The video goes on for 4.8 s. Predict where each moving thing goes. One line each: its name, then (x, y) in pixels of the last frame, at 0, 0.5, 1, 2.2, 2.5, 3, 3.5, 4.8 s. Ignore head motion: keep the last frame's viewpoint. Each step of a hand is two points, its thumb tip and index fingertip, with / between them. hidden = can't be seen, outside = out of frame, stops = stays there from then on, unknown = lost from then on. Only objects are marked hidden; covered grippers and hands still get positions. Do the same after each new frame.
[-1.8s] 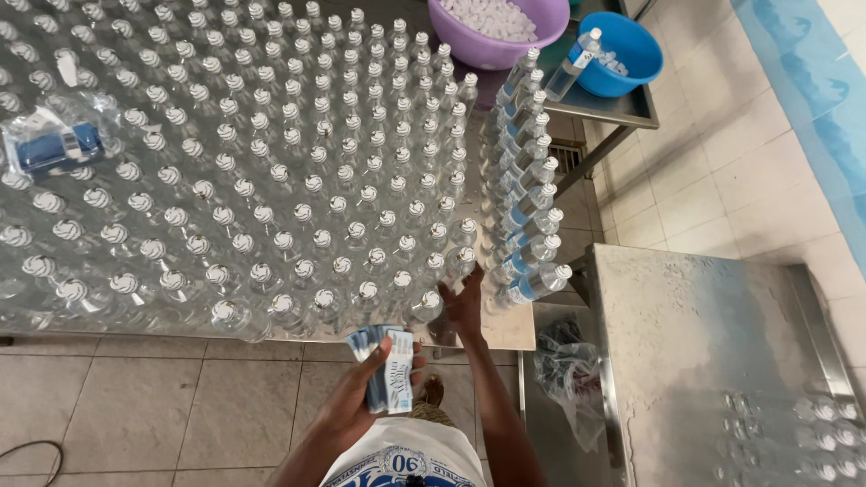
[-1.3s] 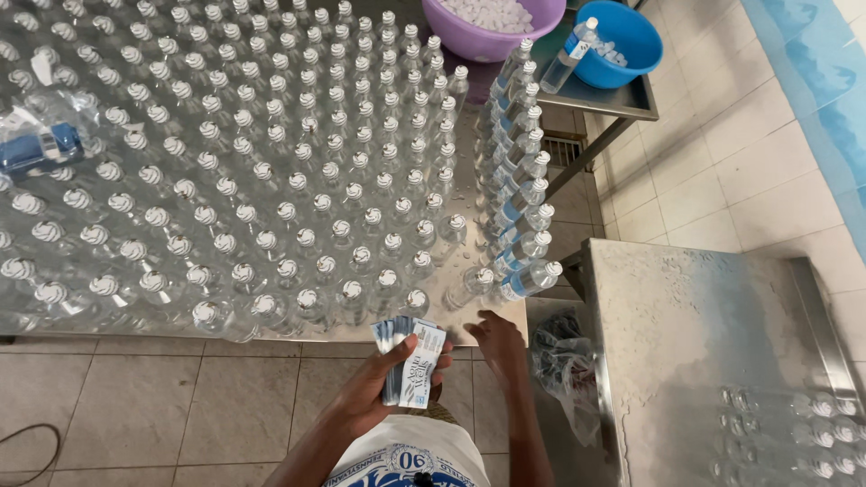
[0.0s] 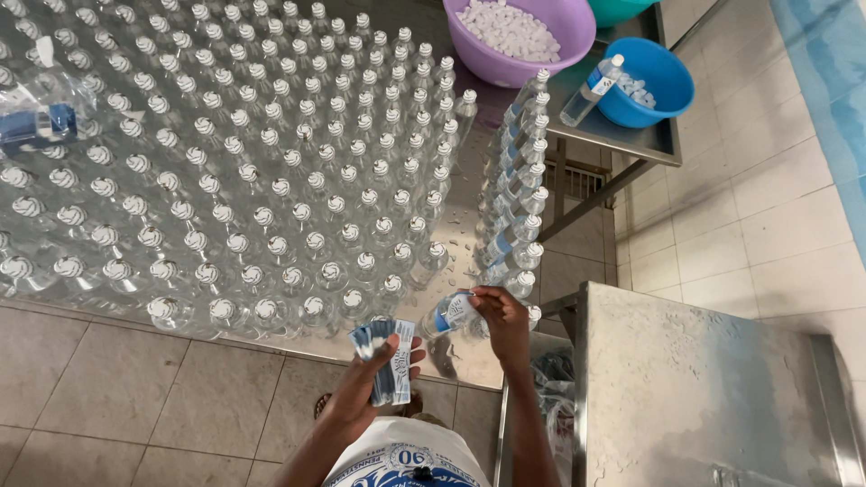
stack of blue and white labels: (386, 358) (388, 356) (381, 360) (329, 381) (337, 383) (346, 382) (364, 377) (384, 374)
clear water bottle with white cap: (449, 319) (449, 319) (446, 316) (443, 318) (476, 339) (505, 347) (513, 348) (518, 349)
blue and white label sleeve: (452, 313) (446, 317) (450, 312) (433, 323) (463, 342) (492, 347) (496, 349) (501, 347)
left hand: (394, 343)/(407, 333) (395, 341)/(410, 332) (388, 344)/(406, 336) (337, 364)/(362, 355) (346, 368)/(369, 362) (355, 367)/(379, 364) (373, 363)/(393, 356) (395, 362)/(416, 363)
right hand: (472, 299)/(473, 293) (470, 321)/(471, 306) (443, 332)/(477, 291) (427, 324)/(478, 301) (460, 339)/(497, 326) (493, 351)/(532, 342) (505, 355)/(539, 333) (443, 343)/(445, 341)

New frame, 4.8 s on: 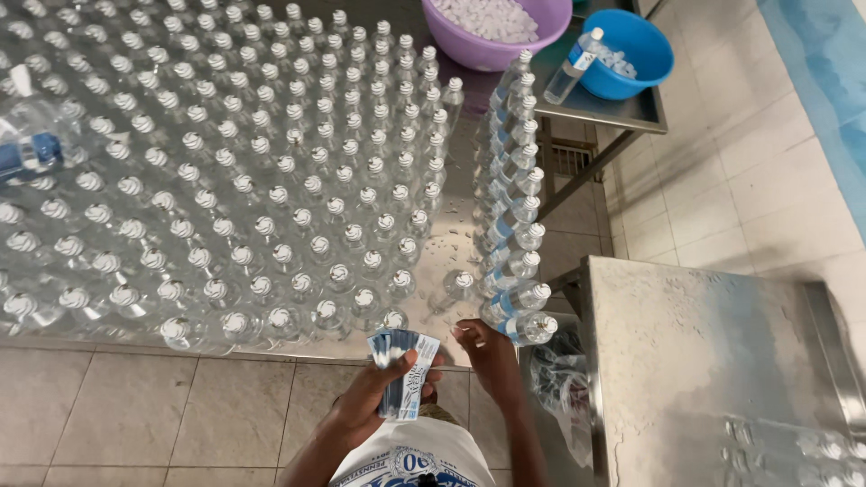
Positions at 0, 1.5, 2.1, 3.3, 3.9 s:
stack of blue and white labels: (403, 369) (398, 358) (401, 356) (356, 377) (328, 384)
blue and white label sleeve: hidden (464, 279) (461, 284) (432, 304) (436, 301)
left hand: (413, 356)/(433, 355) (402, 344)/(421, 338) (405, 341)/(424, 334) (355, 360)/(380, 350) (328, 367)/(356, 360)
right hand: (456, 333)/(456, 331) (483, 270)/(479, 260) (466, 307)/(482, 282) (427, 316)/(454, 285) (434, 306)/(452, 302)

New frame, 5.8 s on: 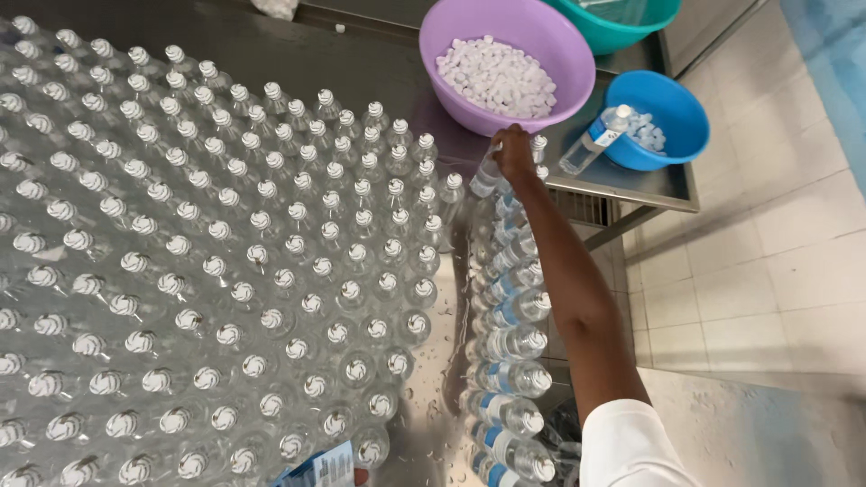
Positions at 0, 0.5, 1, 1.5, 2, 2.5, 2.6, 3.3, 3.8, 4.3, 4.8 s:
clear water bottle with white cap: (449, 199) (449, 199) (455, 303) (429, 434) (426, 454) stops
blue and white label sleeve: (486, 177) (478, 191) (467, 212) stops
blue and white label sleeve: hidden hidden hidden hidden outside (435, 463) (442, 431) (451, 430) (435, 418) (446, 416) (439, 437)
right hand: (490, 155)/(491, 145) (455, 157)/(456, 154) (460, 292)/(465, 275) (438, 440)/(447, 414) outside (457, 462)/(460, 439) (464, 440)/(466, 420) (468, 417)/(472, 403) (461, 422)/(461, 410) (469, 422)/(473, 399) (469, 446)/(467, 425)

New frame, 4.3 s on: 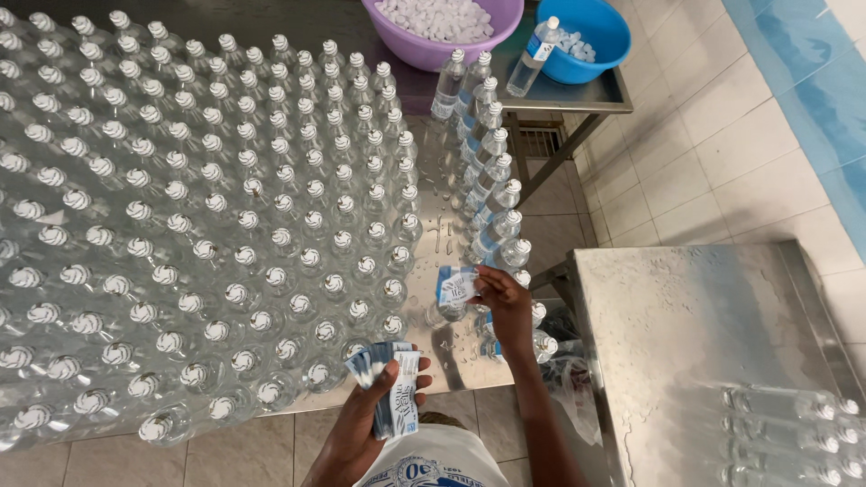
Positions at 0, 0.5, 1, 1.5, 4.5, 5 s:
stack of blue and white labels: (388, 384) (387, 384) (391, 387) (363, 407) hidden (352, 374)
clear water bottle with white cap: (445, 310) (445, 310) (449, 308) (447, 310) (449, 107) (448, 105)
blue and white label sleeve: (457, 285) (456, 307) (456, 304) (445, 316) (449, 119) (445, 120)
left hand: (393, 365)/(412, 352) (391, 365)/(410, 350) (397, 367)/(418, 356) (367, 386)/(394, 369) unknown
right hand: (477, 284)/(477, 268) (481, 307)/(476, 293) (448, 321)/(481, 282) (435, 324)/(480, 282) (444, 91)/(443, 57) unknown

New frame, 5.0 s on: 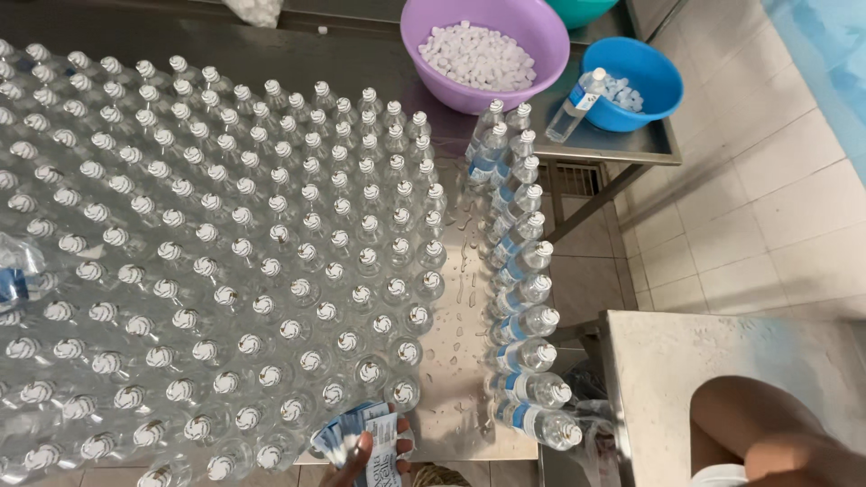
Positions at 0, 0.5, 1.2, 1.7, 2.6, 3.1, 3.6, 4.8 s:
stack of blue and white labels: (360, 438) (343, 462) (341, 479) outside outside (400, 450) (388, 454) (371, 470)
clear water bottle with white cap: (432, 257) (432, 257) (438, 307) (454, 371) (457, 380) (457, 380) (457, 380) (456, 371)
blue and white label sleeve: hidden hidden hidden hidden outside (459, 457) (462, 378) (452, 378)
left hand: (364, 427)/(391, 404) (342, 455)/(374, 428) (338, 476)/(374, 443) (376, 469)/(421, 455) (399, 478)/(433, 464) (404, 445)/(422, 418) (387, 452)/(405, 418) (370, 467)/(390, 432)

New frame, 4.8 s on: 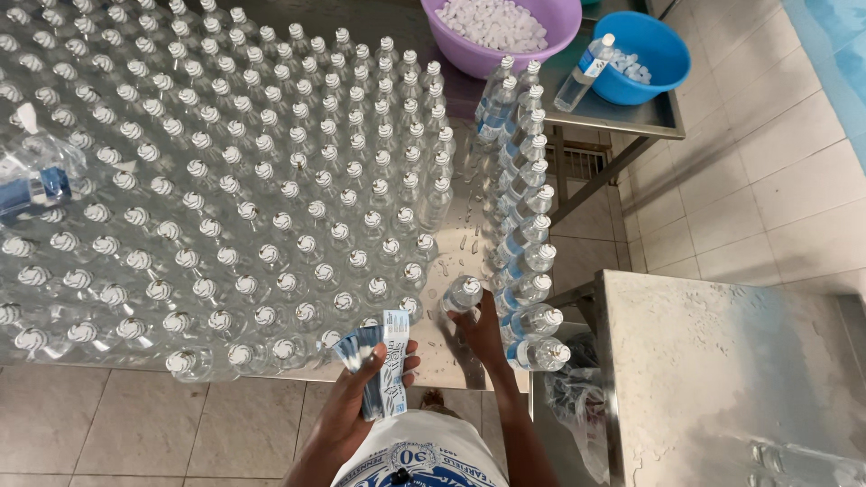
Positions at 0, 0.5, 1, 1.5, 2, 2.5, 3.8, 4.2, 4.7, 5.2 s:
stack of blue and white labels: (380, 361) (356, 369) (329, 381) (344, 376) (344, 373) (364, 354) (407, 365) (404, 365) (390, 357) (387, 357)
clear water bottle with white cap: (460, 296) (461, 296) (459, 298) (461, 263) (492, 140) (498, 127) stops
clear water bottle with white cap: (436, 203) (436, 203) (436, 203) (436, 203) (436, 203) (440, 200) (467, 282) stops
blue and white label sleeve: (456, 302) (455, 302) (450, 304) (458, 274) (488, 151) (491, 140) stops
blue and white label sleeve: hidden hidden hidden hidden hidden hidden (431, 355) (442, 328) (473, 269) (479, 270)
left hand: (380, 352)/(398, 336) (356, 359)/(379, 342) (327, 374)/(354, 354) (340, 363)/(371, 356) (343, 374)/(372, 366) (360, 353)/(387, 341) (420, 352)/(446, 349) (412, 346)/(436, 350) (395, 336)/(418, 335) (391, 336)/(414, 334)
right hand: (451, 310)/(470, 286) (443, 313)/(464, 287) (443, 314)/(465, 290) (467, 265)/(465, 234) (497, 140)/(502, 110) (449, 201)/(449, 180) (441, 346)/(438, 310) (468, 318)/(470, 307) (491, 270)/(494, 263) (497, 276)/(500, 268)

